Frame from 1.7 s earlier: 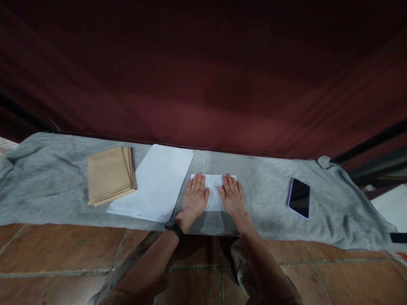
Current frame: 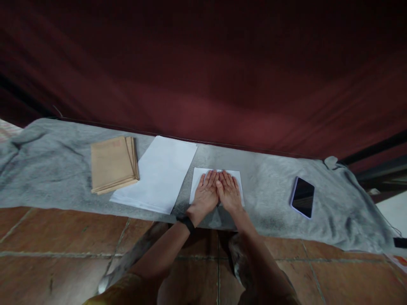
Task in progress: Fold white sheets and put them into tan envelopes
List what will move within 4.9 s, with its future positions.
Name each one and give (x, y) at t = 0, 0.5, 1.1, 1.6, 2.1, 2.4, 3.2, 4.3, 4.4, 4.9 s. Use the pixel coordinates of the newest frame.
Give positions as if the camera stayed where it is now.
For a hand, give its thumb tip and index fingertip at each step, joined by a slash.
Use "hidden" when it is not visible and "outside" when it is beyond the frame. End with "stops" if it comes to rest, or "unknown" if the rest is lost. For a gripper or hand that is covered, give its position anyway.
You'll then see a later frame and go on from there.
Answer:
left hand: (216, 189)/(219, 176) (217, 187)/(213, 174) (216, 188)/(211, 174) (209, 186)/(205, 174) (218, 196)/(221, 180) (214, 188)/(216, 175) (210, 185)/(204, 172) (223, 199)/(222, 182) stops
right hand: (218, 183)/(219, 174) (222, 185)/(225, 174) (232, 188)/(236, 176) (241, 189)/(246, 178) (213, 188)/(213, 176) (216, 183)/(218, 174) (228, 186)/(232, 175) (237, 191)/(242, 179) (239, 190)/(242, 179) (244, 192)/(242, 191)

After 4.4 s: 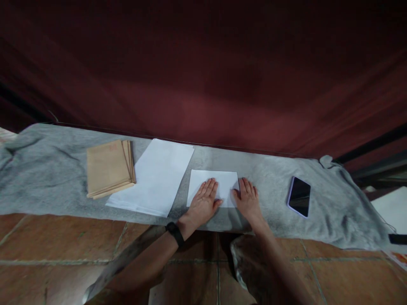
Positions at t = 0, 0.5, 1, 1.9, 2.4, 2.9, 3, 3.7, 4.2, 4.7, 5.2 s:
right hand: (236, 191)/(240, 180) (241, 193)/(240, 192) (241, 196)/(239, 198) (214, 188)/(213, 179) (215, 185)/(217, 175) (224, 188)/(228, 176) (225, 188)/(230, 176) (222, 192)/(219, 181) (215, 188)/(213, 178) (215, 188)/(214, 177) (215, 200)/(213, 187)

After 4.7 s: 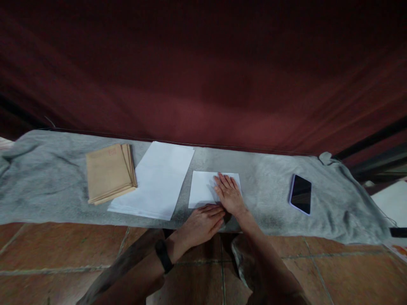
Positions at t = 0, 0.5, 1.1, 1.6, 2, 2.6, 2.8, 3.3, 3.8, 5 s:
folded white paper sheet: (216, 190) (216, 190) (216, 190) (216, 190) (217, 190) (207, 169) (206, 177) (218, 188) stops
left hand: (222, 222)/(227, 215) (219, 198)/(219, 185) (219, 192)/(217, 180) (214, 189)/(210, 176) (222, 195)/(216, 179) (205, 177)/(209, 175) (193, 176)/(201, 172) (196, 185)/(188, 176) (197, 194)/(199, 179) (206, 192)/(199, 179)
right hand: (216, 188)/(215, 178) (218, 201)/(215, 187) (223, 196)/(225, 182) (239, 191)/(240, 183) (238, 190)/(238, 192) (240, 179)/(235, 179) (230, 184)/(230, 180) (237, 188)/(236, 178) (238, 186)/(241, 174) (227, 192)/(231, 179)

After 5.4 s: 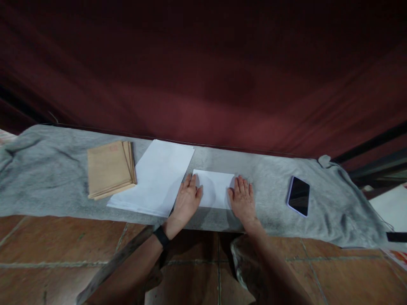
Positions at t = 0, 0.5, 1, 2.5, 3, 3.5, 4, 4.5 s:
folded white paper sheet: (215, 189) (215, 189) (230, 191) (218, 194) (221, 191) stops
left hand: (199, 188)/(195, 176) (200, 176)/(201, 176) (222, 201)/(226, 190) (201, 196)/(202, 190) (210, 203)/(213, 187) (216, 206)/(213, 187) (216, 202)/(211, 185) (212, 204)/(218, 187)
right hand: (230, 191)/(234, 180) (222, 191)/(219, 183) unknown

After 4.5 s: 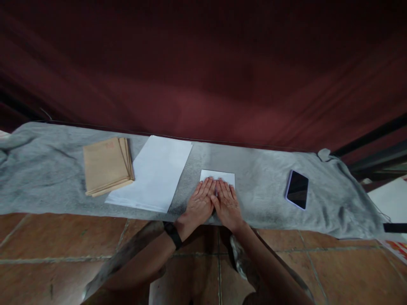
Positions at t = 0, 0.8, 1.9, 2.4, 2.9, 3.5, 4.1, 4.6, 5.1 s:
folded white paper sheet: (217, 183) (217, 183) (217, 183) (216, 184) (218, 185) (219, 185) (220, 186) (228, 174) (214, 181)
left hand: (210, 199)/(216, 182) (208, 195)/(203, 179) (209, 185)/(206, 172) (202, 180)/(202, 172) (205, 183)/(204, 177) (203, 181)/(200, 177) (206, 185)/(207, 186) (214, 181)/(208, 172) unknown
right hand: (213, 197)/(216, 183) (223, 197)/(232, 182) (218, 188)/(225, 175) (208, 197)/(217, 180) (205, 200)/(214, 181) (207, 200)/(212, 185) (208, 201)/(212, 184) (240, 176)/(232, 171) (229, 186)/(231, 178)

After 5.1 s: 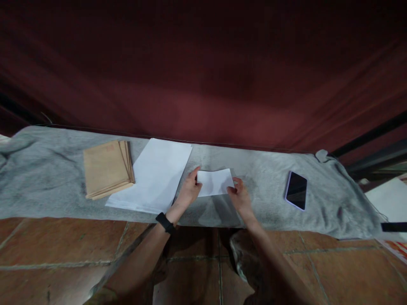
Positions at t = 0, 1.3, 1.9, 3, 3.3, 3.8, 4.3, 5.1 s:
right hand: (230, 188)/(231, 180) (219, 192)/(224, 178) (226, 190)/(232, 178) (218, 188)/(222, 175) (222, 189)/(227, 177) (232, 189)/(235, 178) (223, 191)/(224, 179) (219, 188)/(223, 176)

